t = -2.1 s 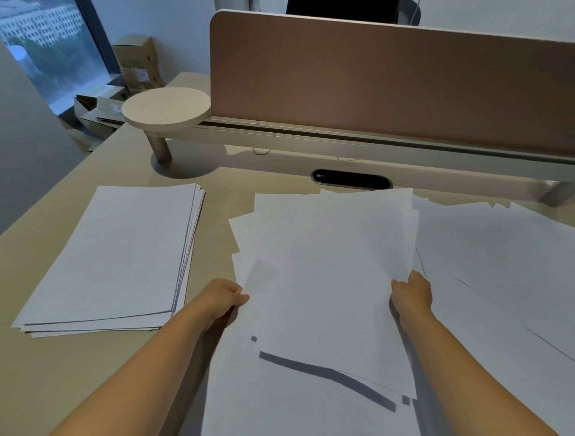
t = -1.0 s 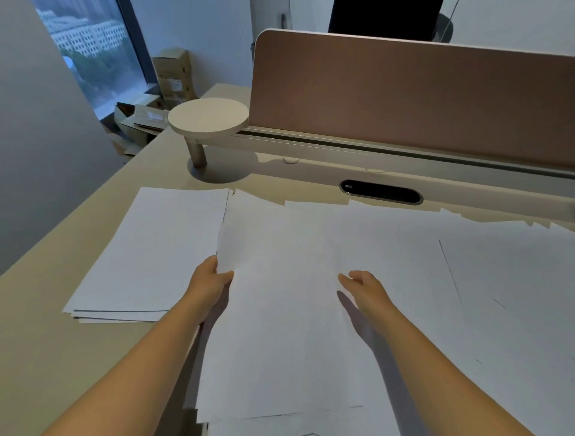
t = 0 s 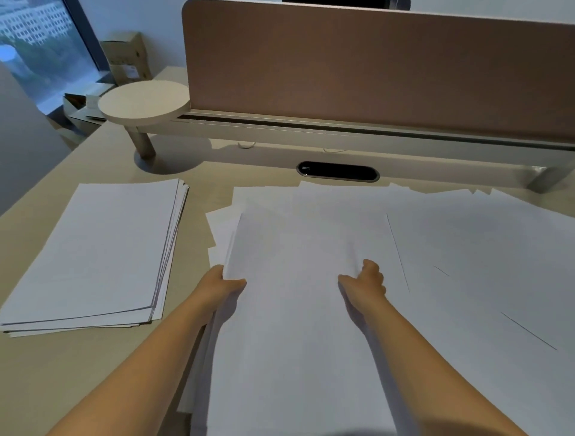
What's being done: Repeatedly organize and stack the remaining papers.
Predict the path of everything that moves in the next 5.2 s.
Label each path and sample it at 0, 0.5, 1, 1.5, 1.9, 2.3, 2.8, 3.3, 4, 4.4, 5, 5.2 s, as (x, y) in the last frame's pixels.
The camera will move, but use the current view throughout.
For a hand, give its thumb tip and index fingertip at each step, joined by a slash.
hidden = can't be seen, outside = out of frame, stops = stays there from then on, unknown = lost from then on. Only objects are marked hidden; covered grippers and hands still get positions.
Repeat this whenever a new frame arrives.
bunch of white paper sheets: (292, 315) (238, 303) (313, 264) (462, 269) (498, 292) (488, 290) (497, 291) (496, 291) (481, 304) (474, 303) (445, 282) (448, 287)
left hand: (244, 282)/(243, 278) (179, 275)/(179, 258) (265, 257)/(264, 261) (402, 244)/(399, 237) (425, 257)/(390, 246) (432, 247)/(395, 228) (450, 253)/(413, 232) (432, 261)/(435, 264) (428, 268)/(424, 269) (388, 265)/(398, 282) (406, 244)/(396, 251) (408, 246)/(397, 249)
right hand: (339, 275)/(365, 260) (290, 275)/(309, 255) (366, 259)/(359, 250) (522, 276)/(518, 268) outside (534, 267)/(563, 250) (545, 266)/(568, 257) (549, 268)/(542, 267) (531, 283)/(529, 274) (539, 291)/(559, 297) (501, 250)/(491, 253) (485, 263)/(489, 265)

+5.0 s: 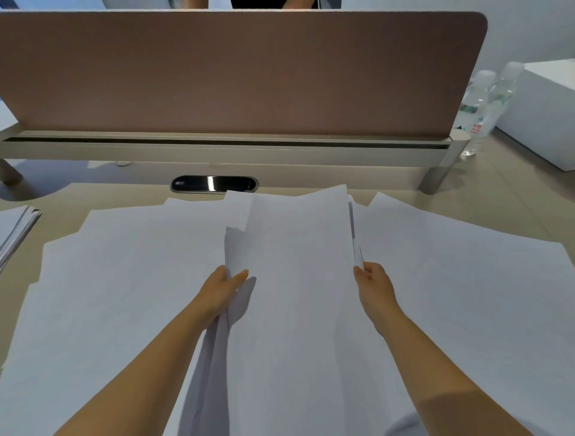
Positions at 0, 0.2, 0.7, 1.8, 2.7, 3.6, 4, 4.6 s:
bunch of white paper sheets: (292, 306) (292, 312) (282, 326) (398, 376) (454, 386) (509, 366) (460, 238) (406, 215)
left hand: (247, 266)/(242, 274) (247, 268)/(248, 271) (238, 316)/(231, 308) (349, 315)/(329, 299) (401, 345)/(361, 325) (443, 333)/(433, 327) (382, 241)/(387, 224) (332, 233)/(315, 200)
right hand: (356, 265)/(354, 268) (337, 282)/(342, 283) (326, 295)/(333, 287) (500, 366)/(537, 353) (517, 373)/(542, 370) outside (537, 259)/(527, 237) (472, 231)/(480, 202)

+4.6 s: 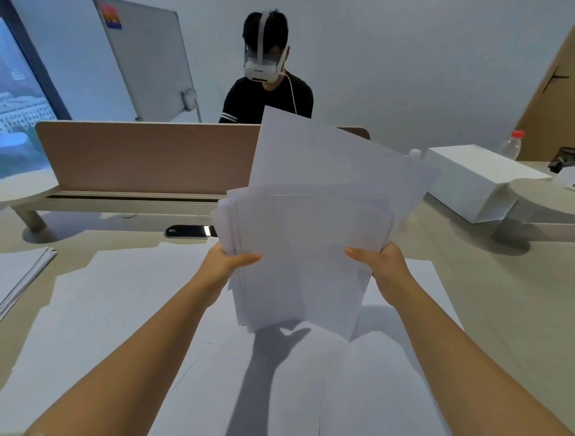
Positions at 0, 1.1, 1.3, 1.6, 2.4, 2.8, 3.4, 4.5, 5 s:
bunch of white paper sheets: (305, 243) (304, 241) (300, 270) (304, 257) (277, 237) (122, 258) outside hidden hidden
bunch of white paper sheets: hidden hidden hidden hidden hidden hidden hidden (144, 349) (163, 348)
left hand: (260, 253)/(254, 234) (263, 239)/(261, 224) (258, 257)/(254, 244) (272, 274)/(269, 257) (240, 269)/(239, 260) (61, 270)/(72, 266) outside (70, 331)/(65, 326) (103, 347)/(101, 347)
right hand: (342, 251)/(347, 235) (337, 240)/(343, 227) (336, 269)/(340, 255) (330, 273)/(335, 260) (312, 265)/(313, 253) (172, 256)/(165, 253) (8, 305)/outside (193, 320)/(221, 307) (208, 322)/(215, 322)

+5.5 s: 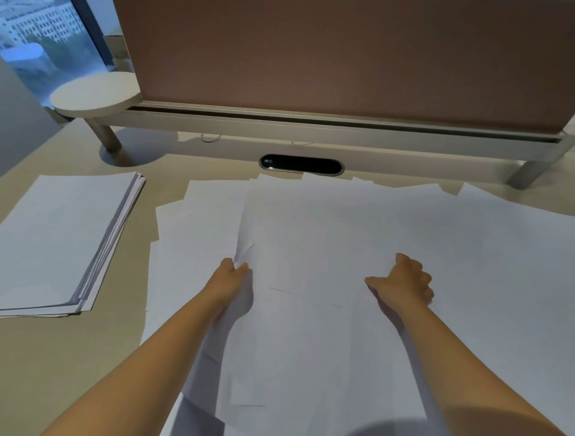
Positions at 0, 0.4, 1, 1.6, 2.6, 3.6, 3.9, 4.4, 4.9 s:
bunch of white paper sheets: (307, 292) (304, 277) (296, 272) (315, 280) (319, 280) (305, 285) (312, 286) (291, 295) (243, 210)
left hand: (243, 260)/(240, 264) (255, 290)/(247, 294) (211, 280)/(213, 288) (245, 273)/(245, 260) (265, 271)/(251, 269) (233, 248)/(231, 256) (250, 258)/(244, 264) (242, 287)/(241, 281) (177, 208)/(170, 193)
right hand: (366, 279)/(396, 258) (353, 271)/(371, 262) (370, 291)/(377, 293) (383, 281)/(403, 276) (369, 272)/(389, 265) (381, 269)/(385, 276) (382, 259)/(384, 265) (332, 286)/(330, 282) (293, 219)/(289, 209)

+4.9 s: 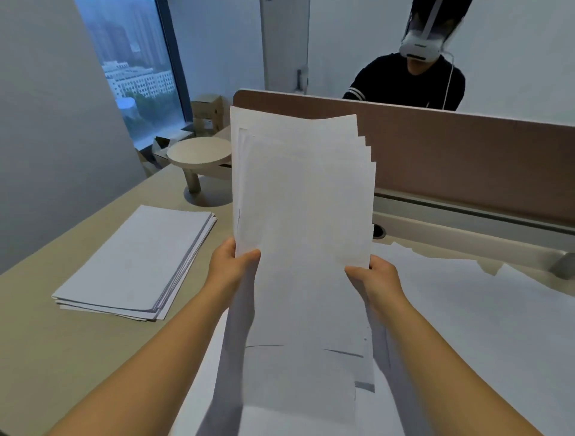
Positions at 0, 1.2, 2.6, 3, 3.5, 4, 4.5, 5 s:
bunch of white paper sheets: (304, 256) (306, 217) (301, 248) (207, 245) (151, 258) hidden hidden hidden
thick stack of white paper: (142, 259) (142, 259) (142, 259) (142, 259) (142, 259) (164, 260) stops
left hand: (258, 247)/(253, 234) (259, 212)/(254, 203) (261, 275)/(263, 255) (158, 235)/(162, 231) (108, 249)/(105, 246) (132, 252)/(132, 255) (182, 249)/(180, 238) (241, 305)/(217, 287)
right hand: (345, 270)/(343, 261) (349, 213)/(352, 208) (330, 262)/(335, 253) (265, 246)/(261, 242) (196, 249)/(199, 249) (201, 253)/(203, 248) (260, 258)/(271, 254) (373, 321)/(399, 313)

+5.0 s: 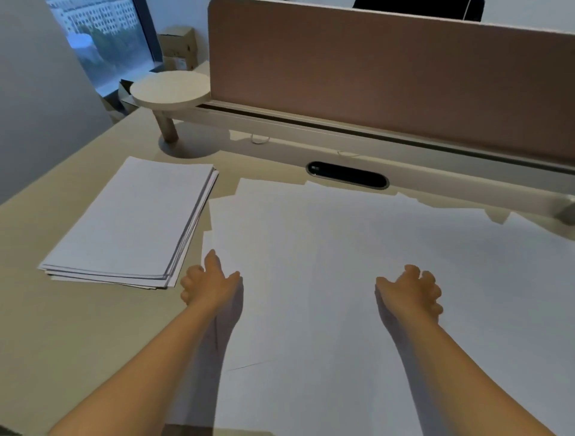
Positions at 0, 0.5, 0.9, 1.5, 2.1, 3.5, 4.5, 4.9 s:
bunch of white paper sheets: (305, 301) (297, 292) (305, 296) (346, 309) (389, 317) (354, 298) (305, 290) (284, 286)
left hand: (237, 268)/(208, 249) (255, 266)/(235, 237) (250, 270)/(237, 253) (294, 270)/(270, 251) (365, 281)/(337, 254) (294, 261)/(259, 245) (255, 261)/(227, 251) (233, 270)/(218, 264)
right hand: (381, 278)/(407, 268) (348, 264)/(362, 255) (369, 284)/(393, 276) (424, 299)/(443, 290) (433, 303)/(450, 290) (431, 286)/(464, 275) (358, 273)/(366, 264) (322, 274)/(325, 274)

